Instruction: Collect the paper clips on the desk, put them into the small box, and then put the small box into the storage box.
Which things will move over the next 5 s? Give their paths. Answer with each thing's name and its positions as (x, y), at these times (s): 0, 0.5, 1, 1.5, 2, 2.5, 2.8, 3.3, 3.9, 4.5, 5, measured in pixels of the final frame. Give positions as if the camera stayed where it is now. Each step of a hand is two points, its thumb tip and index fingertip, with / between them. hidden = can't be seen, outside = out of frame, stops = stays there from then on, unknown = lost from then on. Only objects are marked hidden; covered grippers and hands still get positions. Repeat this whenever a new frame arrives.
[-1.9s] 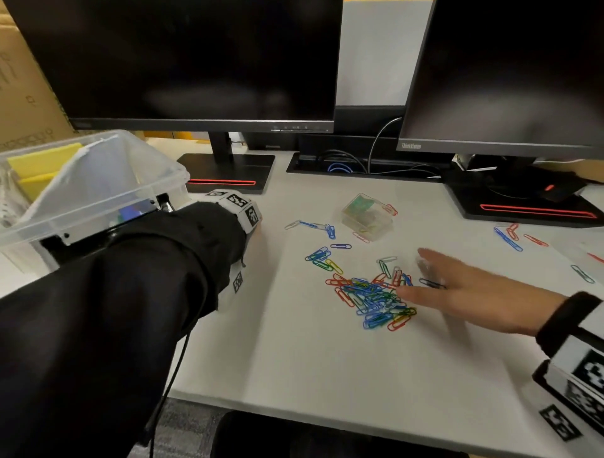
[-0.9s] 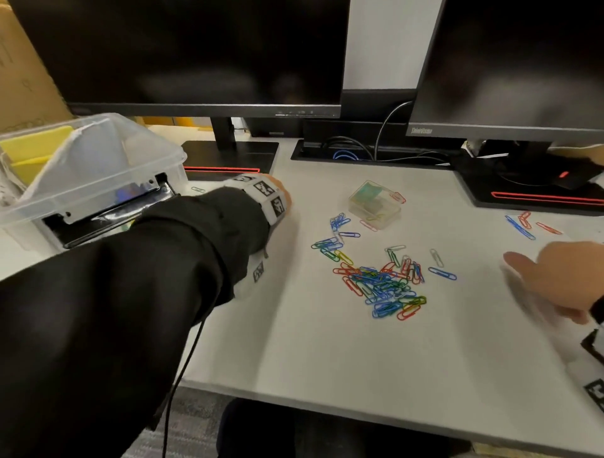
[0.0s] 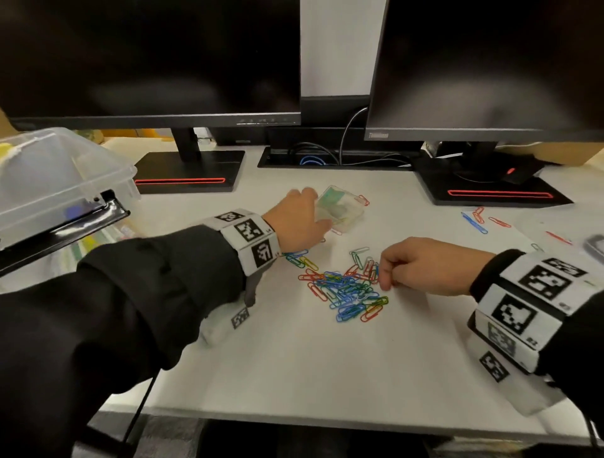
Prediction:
small clear plastic box: (340, 208) (347, 210) (341, 199) (353, 200) (354, 208) stops
left hand: (330, 218)/(315, 199) (360, 237)/(349, 199) (344, 226)/(339, 184) (350, 231)/(339, 189) (348, 240)/(346, 202) stops
right hand: (393, 271)/(380, 286) (457, 251)/(528, 245) (458, 234)/(513, 228) (541, 243)/(545, 246) (538, 242)/(548, 233) (531, 238)/(523, 222) (539, 241)/(542, 241) (545, 261)/(553, 249) (531, 251)/(536, 240) (518, 244)/(490, 235) (513, 223)/(497, 226)

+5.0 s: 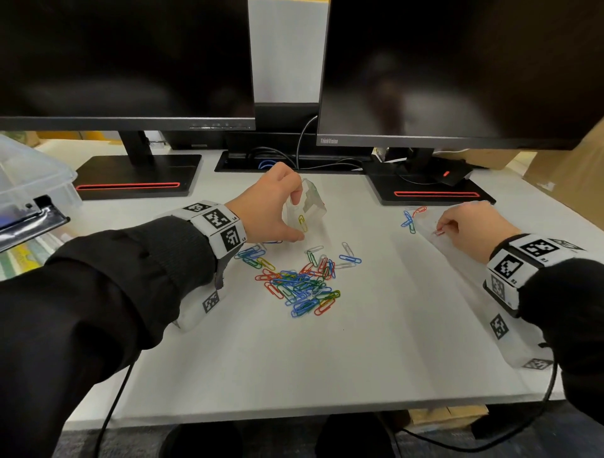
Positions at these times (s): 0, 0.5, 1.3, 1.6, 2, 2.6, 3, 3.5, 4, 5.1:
small clear plastic box: (308, 207) (308, 208) (307, 204) (309, 203) (308, 203) (308, 204) (308, 206) (304, 206) (327, 198) (358, 185)
left hand: (305, 235)/(299, 201) (306, 235)/(299, 202) (306, 233)/(298, 202) (308, 234)/(299, 202) (308, 232)/(299, 200) (307, 233)/(298, 202) (306, 236)/(301, 201) (297, 237)/(291, 214) (313, 220)/(301, 206) (320, 220)/(320, 203)
right hand: (445, 219)/(433, 222) (444, 247)/(431, 230) (414, 222)/(408, 218) (414, 230)/(398, 209) (425, 212)/(409, 199) (412, 219)/(393, 214) (379, 243)/(398, 239) (356, 211)/(358, 208) (335, 194)/(350, 184) (359, 190)/(369, 174)

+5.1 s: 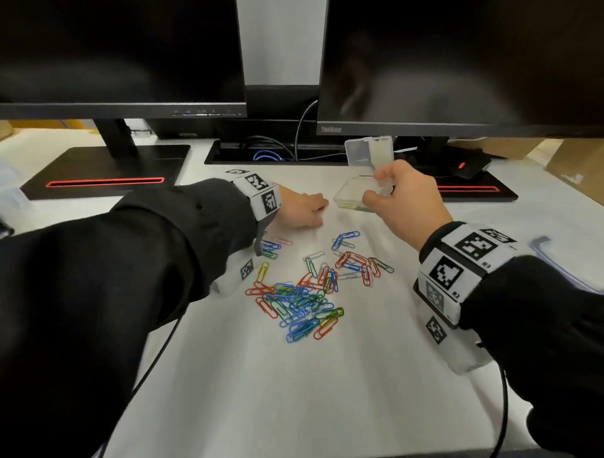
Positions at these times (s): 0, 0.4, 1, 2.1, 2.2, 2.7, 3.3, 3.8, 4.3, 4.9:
small clear plastic box: (364, 181) (373, 184) (385, 182) (379, 179) (372, 184) (359, 209) (332, 239) (332, 237) (339, 222) (348, 226)
pile of colored paper clips: (299, 307) (299, 307) (301, 305) (303, 307) (301, 299) (298, 292) (305, 294) (305, 294) (326, 301) (280, 298)
left hand: (321, 221)/(321, 200) (285, 210)/(284, 196) (320, 264)/(292, 259) (346, 292)/(353, 273) (325, 306)/(344, 253) (306, 290)/(321, 276) (342, 230)/(350, 219) (326, 240)/(335, 243) (360, 323)/(381, 298) (303, 278)/(308, 270)
right hand: (366, 187)/(377, 168) (378, 199)/(385, 167) (378, 187)/(400, 165) (372, 191)/(389, 164) (365, 198)/(381, 168) (364, 230)/(365, 198) (351, 257)/(333, 227) (346, 262)/(332, 228) (350, 259)/(338, 223) (354, 253)/(351, 217)

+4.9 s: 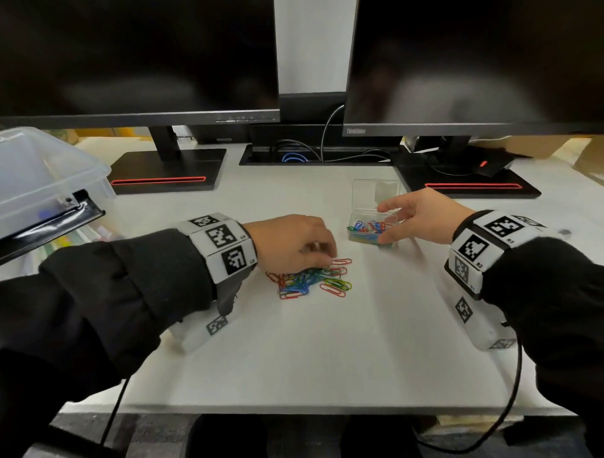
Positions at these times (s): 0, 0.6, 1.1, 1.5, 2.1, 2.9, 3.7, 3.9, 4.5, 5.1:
small clear plastic box: (372, 217) (363, 221) (365, 222) (355, 228) (356, 228) (361, 222) (358, 226) (357, 226) (354, 229) (334, 232)
pile of colored paper clips: (310, 280) (315, 273) (318, 278) (316, 279) (316, 279) (322, 284) (277, 282) (277, 282) (284, 276) (270, 297)
left hand: (331, 260)/(335, 256) (318, 304)/(327, 240) (308, 269)/(318, 262) (334, 204)/(340, 203) (348, 235)/(345, 233) (362, 288)/(374, 272) (339, 234)/(352, 220) (316, 244)/(327, 234) (285, 297)/(307, 269) (322, 217)/(334, 212)
right hand: (377, 241)/(374, 210) (373, 246)/(365, 214) (373, 250)/(366, 217) (365, 256)/(355, 219) (366, 257)/(355, 220) (367, 253)/(360, 218) (366, 257)/(358, 221) (367, 256)/(360, 221) (365, 260)/(356, 225) (347, 261)/(335, 225)

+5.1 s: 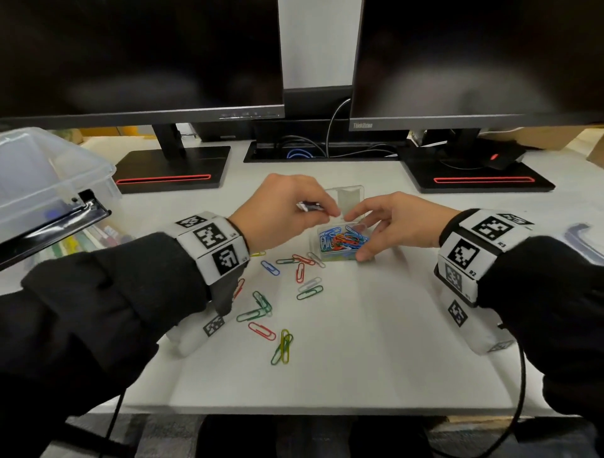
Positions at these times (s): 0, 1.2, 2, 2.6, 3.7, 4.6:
pile of colored paper clips: (277, 296) (269, 299) (265, 281) (259, 275) (270, 284) (270, 284)
left hand: (330, 215)/(342, 209) (328, 299)/(341, 289) (282, 291)/(288, 239) (276, 277)/(291, 270) (336, 221)/(356, 223) (290, 257)/(316, 248)

